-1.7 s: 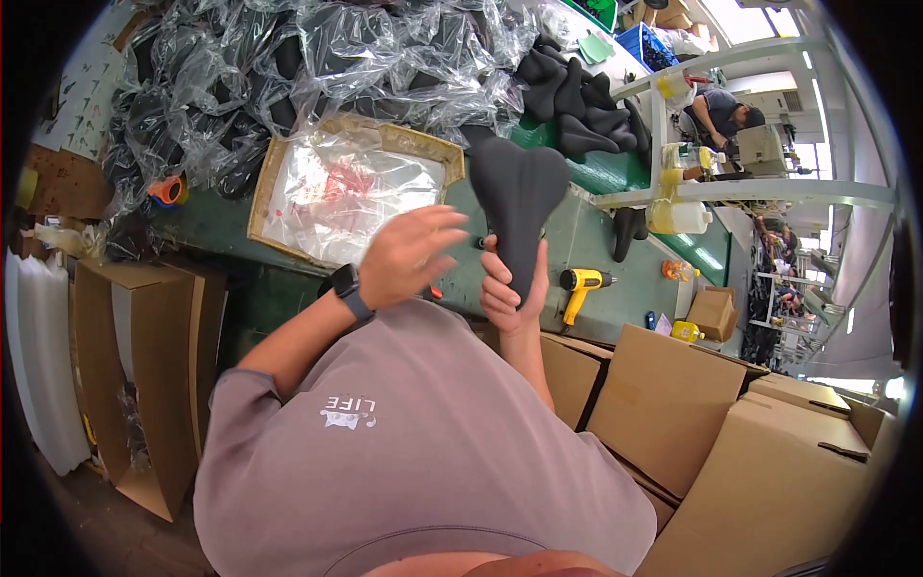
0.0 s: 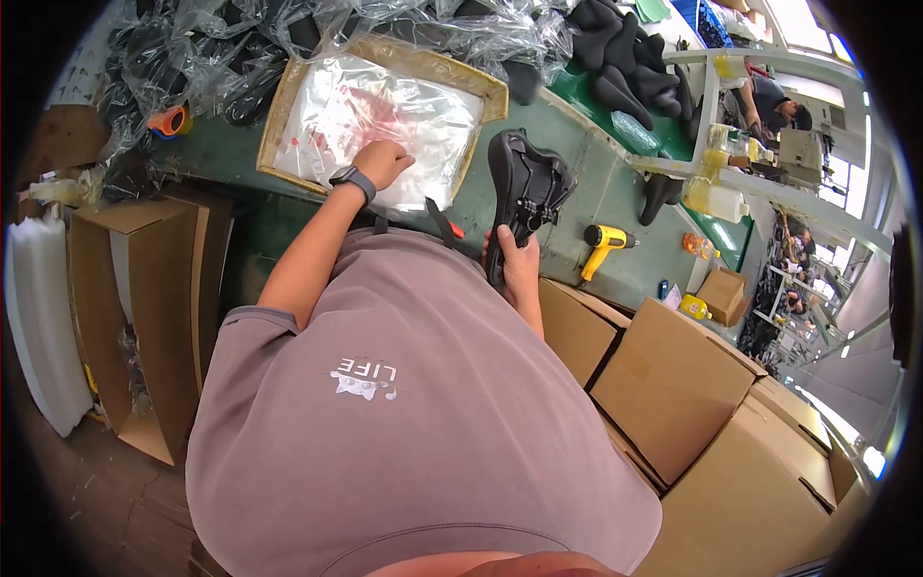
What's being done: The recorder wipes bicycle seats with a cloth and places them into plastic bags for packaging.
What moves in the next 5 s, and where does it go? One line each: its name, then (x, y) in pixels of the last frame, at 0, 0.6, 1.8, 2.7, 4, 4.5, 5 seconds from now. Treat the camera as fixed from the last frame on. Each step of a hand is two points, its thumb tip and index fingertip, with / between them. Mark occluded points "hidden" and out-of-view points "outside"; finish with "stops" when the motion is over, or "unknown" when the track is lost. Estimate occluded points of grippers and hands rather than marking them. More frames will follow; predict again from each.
black bicycle seat: (522, 190) (452, 124) outside hidden hidden hidden hidden
black bicycle seat: (620, 95) (620, 95) (620, 95) (629, 89) (584, 144) (598, 176) (602, 174)
clear plastic bag: hidden (393, 170) outside hidden hidden hidden hidden
left hand: (405, 160)/(393, 164) (371, 142)/(383, 144) outside (520, 209)/(529, 167) (602, 287)/(625, 262) (593, 113)/(588, 73) (600, 120)/(611, 103)
right hand: (501, 227)/(502, 226) (449, 163)/(444, 158) (503, 219)/(508, 194) (628, 97)/(644, 91) (617, 213)/(569, 194) (623, 236)/(567, 230) (621, 230)/(555, 229)

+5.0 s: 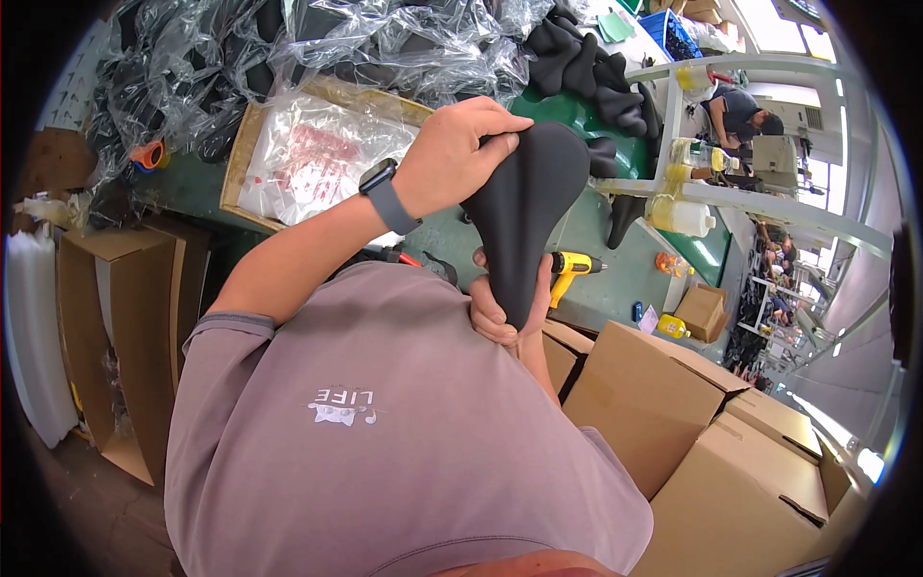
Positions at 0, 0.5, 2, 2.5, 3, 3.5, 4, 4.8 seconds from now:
black bicycle seat: (522, 199) (502, 208) (522, 124) outside hidden hidden hidden hidden
black bicycle seat: (601, 156) (601, 156) (601, 156) (601, 156) (551, 133) (571, 164) (514, 185) (503, 208)
clear plastic bag: hidden hidden (512, 126) outside hidden hidden hidden hidden
left hand: (513, 144)/(526, 127) (479, 133)/(479, 133) (476, 186)/(471, 152) outside (463, 111)/(461, 96) (510, 213)/(525, 207) (594, 238)/(620, 205) (481, 125)/(477, 132)
right hand: (552, 254)/(478, 258) (538, 255)/(473, 261) (479, 203)/(501, 165) (522, 195)/(528, 185) (536, 121)/(560, 149) (621, 235)/(579, 200) (573, 256)/(516, 236) (539, 266)/(460, 240)

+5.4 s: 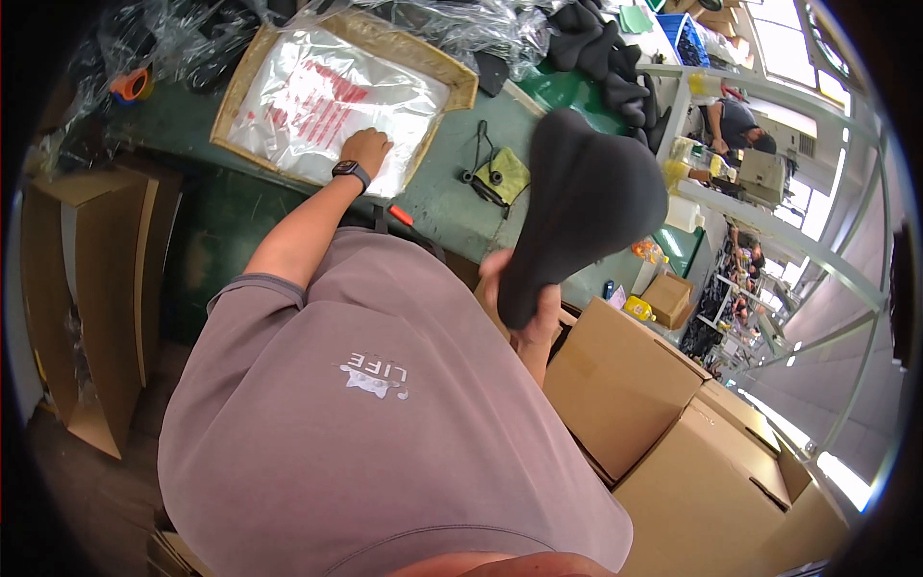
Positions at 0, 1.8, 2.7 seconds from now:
left hand: (391, 143)/(381, 145) outside (561, 67)/(561, 56)
right hand: (569, 292)/(509, 232) (482, 245)/(492, 233) (616, 205)/(615, 210)

